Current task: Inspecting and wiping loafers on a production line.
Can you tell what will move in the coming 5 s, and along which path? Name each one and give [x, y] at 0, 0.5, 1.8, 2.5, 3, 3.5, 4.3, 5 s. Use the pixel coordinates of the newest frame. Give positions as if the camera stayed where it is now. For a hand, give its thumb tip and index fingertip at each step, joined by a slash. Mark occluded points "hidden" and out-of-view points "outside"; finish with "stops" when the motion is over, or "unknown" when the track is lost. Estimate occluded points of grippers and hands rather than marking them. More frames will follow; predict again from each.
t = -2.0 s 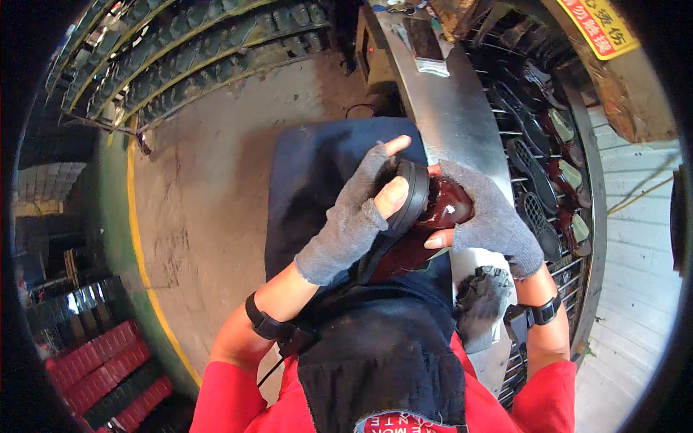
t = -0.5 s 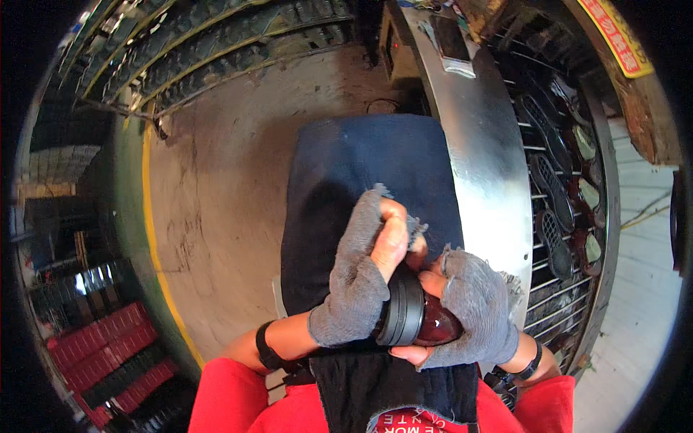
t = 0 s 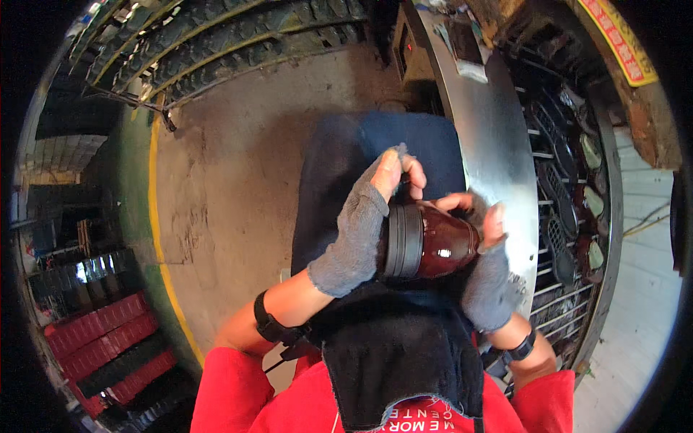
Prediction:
burgundy loafer on a green last: [442, 242] [404, 201] [430, 238] [430, 233] [558, 330] hidden hidden hidden
black rubber sole: [402, 241] [439, 211] [390, 240] [394, 266] hidden hidden hidden hidden
burgundy loafer on a green last: [590, 253] [590, 253] [590, 253] [590, 253] [590, 253] [590, 253] [581, 283] [428, 234]
black rubber sole: [561, 249] [561, 249] [561, 249] [561, 249] [561, 249] [555, 239] [414, 201] [386, 270]
left hand: [397, 158]/[420, 186] [365, 134]/[410, 145] [453, 83]/[459, 143] [435, 178]/[430, 137] [363, 181]/[377, 177] [420, 183]/[426, 187] [404, 196]/[401, 184] [407, 162]/[430, 129]
right hand: [510, 208]/[444, 207] [346, 364]/[365, 308] [456, 179]/[408, 179] [451, 233]/[431, 215] [571, 321]/[576, 325] [538, 261]/[560, 232] [592, 275]/[586, 271] [481, 232]/[429, 213]

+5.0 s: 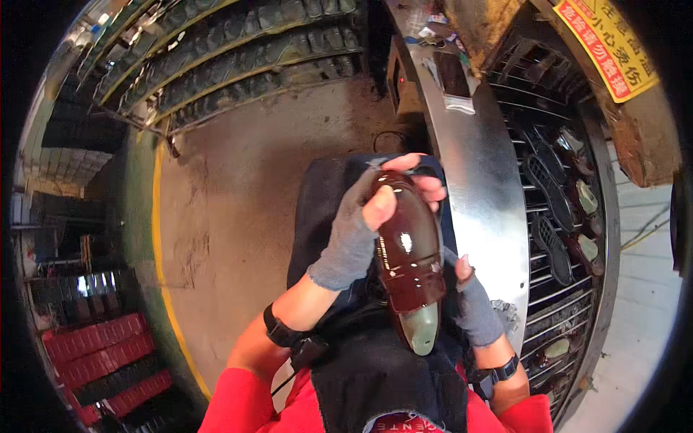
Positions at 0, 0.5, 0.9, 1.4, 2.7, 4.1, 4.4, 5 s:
burgundy loafer on a green last: [409, 254] [469, 249] [408, 251] [413, 254] [448, 252] [440, 336] [429, 254] [372, 229]
black rubber sole: [375, 290] [403, 241] [394, 169] [401, 183] [413, 249] [406, 342] [391, 261] [417, 228]
left hand: [384, 189]/[410, 158] [416, 165]/[416, 156] [369, 150]/[417, 146] [400, 206]/[430, 163] [420, 219]/[427, 198] [400, 264]/[415, 258] [367, 185]/[387, 209] [323, 189]/[374, 196]
right hand: [461, 251]/[416, 237] [506, 246]/[457, 244] [451, 234]/[404, 234] [449, 243]/[409, 235] [438, 282]/[445, 227] [424, 400]/[419, 308] [480, 213]/[416, 230] [345, 372]/[356, 337]

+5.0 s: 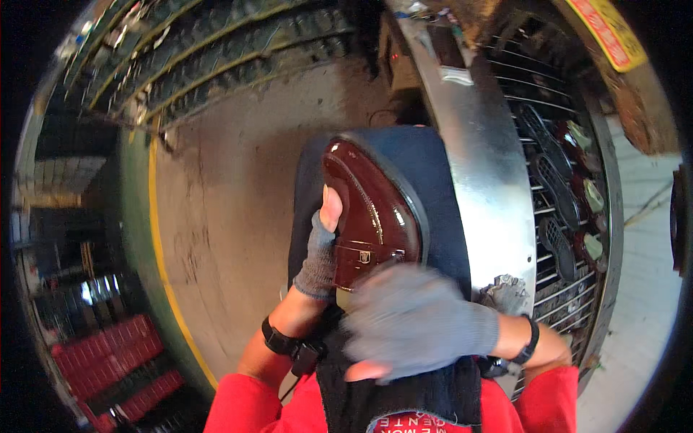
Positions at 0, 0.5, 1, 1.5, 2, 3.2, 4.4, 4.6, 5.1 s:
burgundy loafer on a green last: [370, 222] [372, 250] [355, 247] [397, 244] [428, 255] [546, 345] hidden hidden hidden
black rubber sole: [418, 216] [427, 226] [410, 225] [397, 170] [384, 269] hidden hidden hidden hidden
burgundy loafer on a green last: [589, 249] [589, 249] [589, 249] [589, 249] [589, 249] [589, 249] [579, 274] [569, 280] [422, 255]
black rubber sole: [558, 247] [558, 247] [558, 247] [558, 247] [558, 247] [558, 247] [413, 215] stops
left hand: [315, 182]/[371, 185] [315, 200]/[380, 196] [296, 209]/[356, 197] [387, 249]/[363, 196] [406, 110]/[422, 155] [378, 212]/[394, 210] [395, 215]/[399, 206] [371, 177]/[369, 158] [405, 202]/[434, 164]
right hand: [347, 380]/[357, 343] [426, 249]/[432, 243] [380, 299]/[405, 214] [405, 254]/[420, 164] [404, 228]/[385, 214] [564, 314]/[585, 298] [590, 261]/[584, 259] [577, 287]/[570, 276] [483, 248]/[436, 243]

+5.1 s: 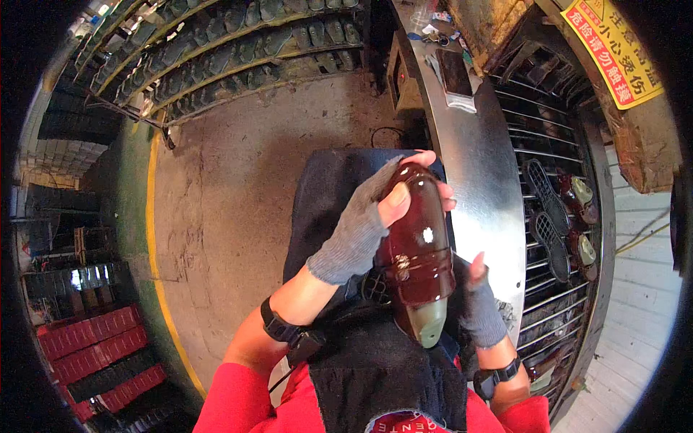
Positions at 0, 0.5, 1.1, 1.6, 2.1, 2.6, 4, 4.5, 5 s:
burgundy loafer on a green last: [417, 249] [465, 247] [404, 241] [405, 253] [368, 262] [455, 246] [433, 324] [425, 278] [389, 198]
black rubber sole: [375, 287] [391, 243] [399, 160] [389, 191] [358, 214] [418, 240] [395, 325] [389, 277] [424, 210]
left hand: [403, 189]/[431, 162] [430, 179]/[428, 172] [372, 138]/[423, 144] [413, 254]/[421, 168] [334, 296]/[330, 171] [442, 237]/[430, 167] [410, 249]/[413, 281] [390, 196]/[404, 235] [362, 152]/[397, 164]
right hand: [475, 244]/[429, 243] [502, 244]/[454, 237] [446, 232]/[402, 226] [446, 247]/[396, 248] [430, 276]/[401, 264] [459, 267]/[459, 209] [405, 362]/[430, 283] [391, 314]/[409, 233] [338, 360]/[346, 306]

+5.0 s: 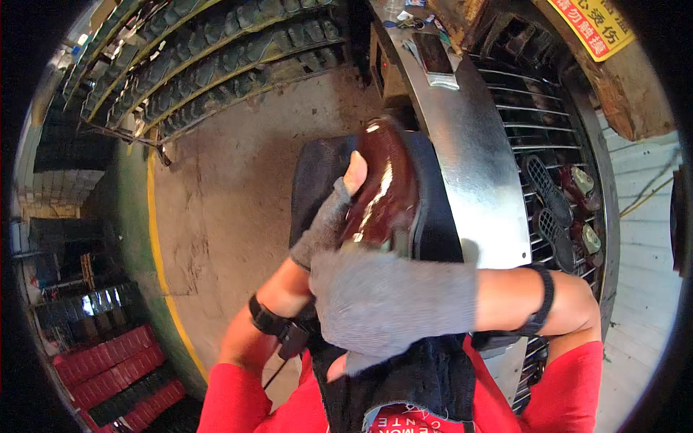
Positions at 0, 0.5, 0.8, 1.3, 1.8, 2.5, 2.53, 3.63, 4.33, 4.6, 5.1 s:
burgundy loafer on a green last: [381, 206] [372, 246] [371, 243] [399, 244] [421, 247] [407, 238] [406, 238] [559, 326] stops
black rubber sole: [419, 211] [411, 237] [414, 219] [395, 165] [377, 255] [371, 296] [373, 296] hidden hidden hidden hidden
burgundy loafer on a green last: [586, 240] [586, 240] [586, 240] [586, 240] [586, 240] [586, 240] [586, 240] [586, 240] [576, 260] [581, 274] [445, 224]
black rubber sole: [556, 239] [556, 239] [556, 239] [556, 239] [556, 239] [556, 239] [556, 239] [547, 249] [393, 211] [398, 210] [385, 270]
left hand: [350, 160]/[388, 167] [322, 186]/[381, 191] [327, 195]/[391, 194] [392, 237]/[357, 190] [410, 111]/[420, 156] [376, 199]/[371, 157] [380, 199]/[373, 157] [389, 200]/[399, 202] [380, 218]/[380, 205] [373, 209]/[370, 189] [434, 176]/[417, 135]
right hand: [345, 367]/[349, 315] [420, 264]/[416, 267] [398, 252]/[410, 187] [405, 232]/[403, 146] [445, 197]/[392, 197] [415, 268]/[403, 240] [414, 262]/[402, 237] [543, 266]/[557, 240] [593, 255]/[585, 256] [592, 276]/[587, 269] [464, 280]/[465, 234]

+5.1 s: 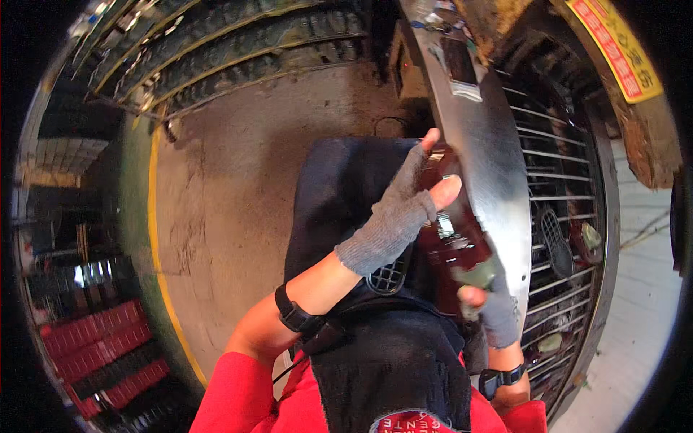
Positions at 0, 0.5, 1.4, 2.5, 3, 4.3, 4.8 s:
burgundy loafer on a green last: [455, 233] [460, 242] [402, 246] [367, 273] [473, 250] [439, 312] [431, 331]
black rubber sole: [388, 273] [389, 240] [392, 159] [345, 219] [434, 215] [397, 315] [403, 333]
left hand: [453, 183]/[438, 138] [438, 177]/[437, 149] [369, 128]/[424, 148] [351, 309]/[342, 182] [450, 243]/[438, 171] [413, 248]/[415, 275] [395, 262]/[410, 284]
right hand: [468, 291]/[472, 244] [487, 243]/[440, 238] [443, 232]/[397, 234] [426, 280]/[394, 259] [481, 267]/[481, 203] [417, 354]/[437, 273] [411, 369]/[429, 288]

